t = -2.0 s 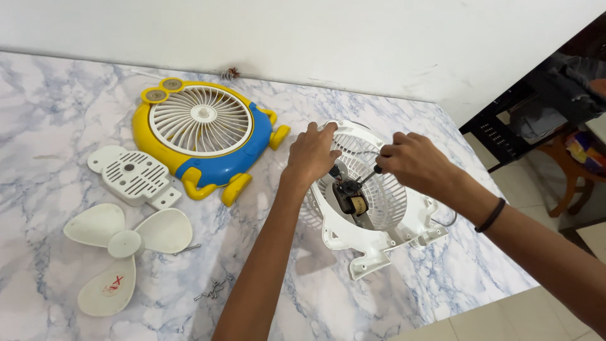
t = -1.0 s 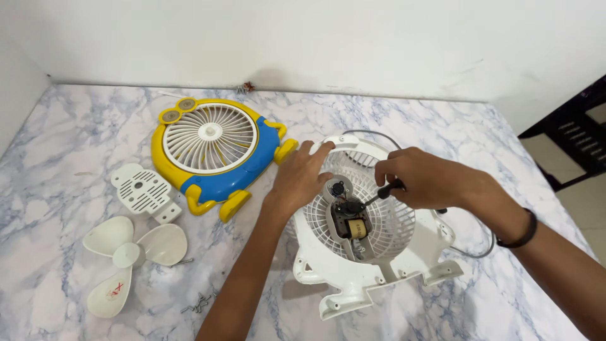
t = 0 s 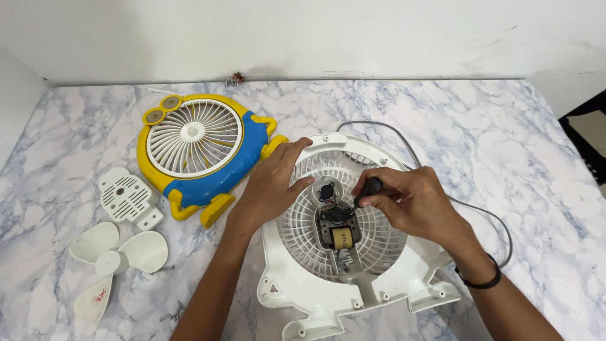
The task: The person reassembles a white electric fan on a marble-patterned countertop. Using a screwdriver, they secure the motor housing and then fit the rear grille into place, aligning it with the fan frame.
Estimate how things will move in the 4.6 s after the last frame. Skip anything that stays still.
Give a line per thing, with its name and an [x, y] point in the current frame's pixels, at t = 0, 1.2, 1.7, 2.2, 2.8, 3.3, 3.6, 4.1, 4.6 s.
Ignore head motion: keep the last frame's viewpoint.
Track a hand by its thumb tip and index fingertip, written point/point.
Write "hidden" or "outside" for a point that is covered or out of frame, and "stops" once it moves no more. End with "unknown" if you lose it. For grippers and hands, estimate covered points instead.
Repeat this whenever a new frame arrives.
black-handled screwdriver: [365, 194] [340, 197] [332, 201] [329, 198] [309, 200] [326, 196] [324, 201] [327, 202] [325, 217]
white fan housing with grille and motor: [345, 227] [352, 225] [352, 223] [355, 221] [356, 218] [357, 226] [356, 223] [365, 220] [361, 220]
left hand: [311, 180]/[307, 140] [309, 183]/[306, 141] [309, 181]/[302, 138] [309, 183]/[301, 136] [311, 181]/[298, 133] [302, 172]/[301, 142] stops
right hand: [365, 200]/[359, 190] [342, 199]/[337, 184] [337, 206]/[325, 191] [324, 200]/[325, 181] [301, 209]/[287, 192] [330, 198]/[315, 188] [323, 193]/[317, 184] [327, 196]/[328, 181] [333, 213]/[333, 186]

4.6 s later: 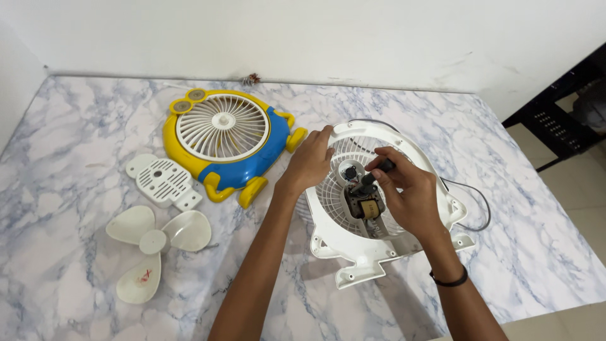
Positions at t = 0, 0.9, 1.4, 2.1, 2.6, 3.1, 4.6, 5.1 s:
black-handled screwdriver: [370, 177] [368, 168] [379, 156] [427, 134] [430, 155] [433, 141] [464, 152] [473, 159]
white slotted motor cover: [164, 181] [164, 181] [164, 181] [164, 181] [164, 181] [164, 181] [152, 173] [192, 159]
left hand: [333, 150]/[331, 127] [329, 151]/[334, 126] [316, 142]/[308, 118] [252, 264]/[250, 254] [260, 252]/[255, 245] [246, 258]/[239, 250] [204, 179]/[181, 151] [235, 187]/[227, 160]
right hand: [377, 173]/[376, 152] [367, 170]/[366, 165] [389, 152]/[390, 145] [436, 130]/[437, 131] [439, 150]/[436, 140] [437, 125]/[437, 128] [463, 124]/[464, 130] [467, 134]/[472, 132]

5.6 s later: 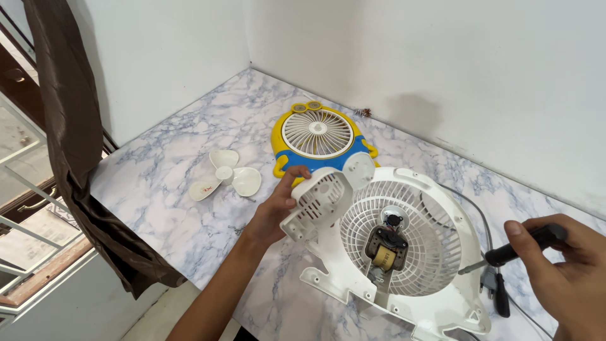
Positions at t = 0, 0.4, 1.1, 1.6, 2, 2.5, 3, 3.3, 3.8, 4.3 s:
black-handled screwdriver: [507, 253] [512, 250] [528, 247] [530, 251] [530, 249] stops
white slotted motor cover: [324, 197] [354, 211] [390, 203] [393, 231] [389, 242] [391, 242] [389, 245] [389, 243] [390, 248] [388, 248]
left hand: [293, 202]/[306, 175] [354, 237]/[371, 205] [390, 243]/[404, 174] [398, 266]/[401, 208] [406, 270]/[391, 224] [408, 270]/[393, 226] [403, 271]/[387, 230] [402, 275]/[391, 230] [385, 281]/[399, 230] [385, 282]/[397, 227]
right hand: [511, 223]/[518, 231] [517, 222]/[528, 229] [531, 219]/[545, 226] [528, 220]/[544, 233] [524, 222]/[542, 236] [522, 220]/[539, 234] [520, 220]/[537, 232] [523, 221]/[539, 227] [528, 222]/[544, 230] [528, 224]/[542, 232]

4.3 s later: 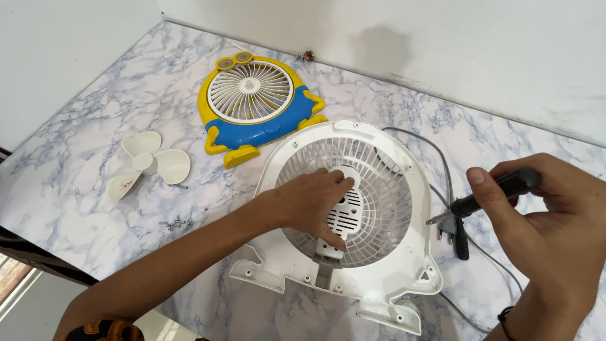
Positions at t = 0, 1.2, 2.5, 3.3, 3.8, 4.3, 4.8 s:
black-handled screwdriver: [474, 200] [466, 206] [431, 220] [360, 243] [361, 248] stops
white slotted motor cover: [342, 210] [344, 216] [334, 186] [317, 187] stops
left hand: [338, 249]/[348, 187] [331, 253]/[368, 200] [328, 218]/[353, 149] [314, 239]/[329, 158] stops
right hand: [476, 171]/[493, 178] [468, 179]/[483, 183] [443, 203]/[441, 201] [365, 241]/[366, 230] [363, 254]/[363, 242] [364, 250]/[364, 242] [370, 244]/[369, 239]

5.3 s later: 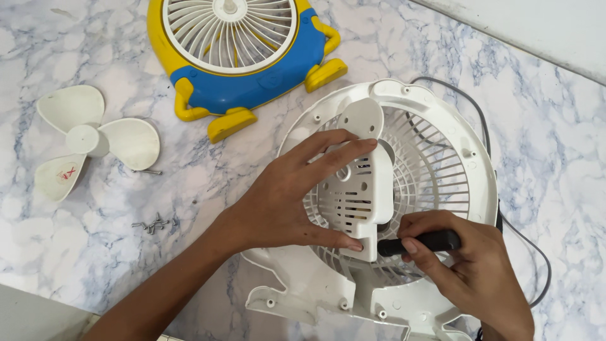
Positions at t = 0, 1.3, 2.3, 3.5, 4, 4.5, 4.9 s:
black-handled screwdriver: [400, 245] [402, 240] [402, 233] [457, 249] [381, 265] [370, 254] [367, 254]
white slotted motor cover: [356, 185] [351, 187] [337, 183] [351, 192] [338, 190] [334, 185] [337, 183]
left hand: [354, 255]/[368, 143] [351, 253]/[368, 149] [310, 232]/[344, 115] [326, 245]/[360, 141] [325, 240]/[345, 133] stops
right hand: [409, 242]/[410, 234] [409, 235]/[415, 230] [412, 225]/[408, 223] [498, 240]/[475, 234] [388, 279]/[372, 257] [368, 261]/[364, 255] [367, 262]/[360, 251]

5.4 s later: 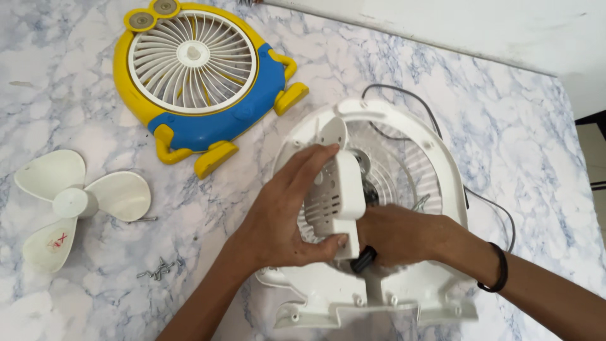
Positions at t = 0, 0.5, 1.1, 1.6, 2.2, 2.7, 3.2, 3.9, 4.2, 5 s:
black-handled screwdriver: [366, 257] [374, 269] [373, 273] [387, 266] [496, 276] [574, 283] [520, 236] [444, 219] [446, 218] [451, 220]
white slotted motor cover: [334, 191] [336, 184] [345, 187] [357, 200] [366, 209] [368, 210] [360, 214] [363, 210] stops
left hand: [338, 238]/[334, 144] [340, 233]/[335, 143] [346, 241]/[346, 154] [357, 246]/[366, 160] [357, 258]/[391, 194] [364, 256]/[396, 198] [361, 259]/[382, 192] [361, 254]/[388, 190] [363, 253]/[385, 188] [356, 255]/[385, 192]
right hand: [377, 264]/[364, 251] [385, 261]/[385, 259] [382, 261]/[369, 262] [388, 265]/[363, 261] [546, 262]/[538, 251] [537, 257]/[527, 248] [489, 221]/[489, 196] [427, 214]/[424, 197] [428, 211]/[426, 195] [433, 212]/[430, 195]

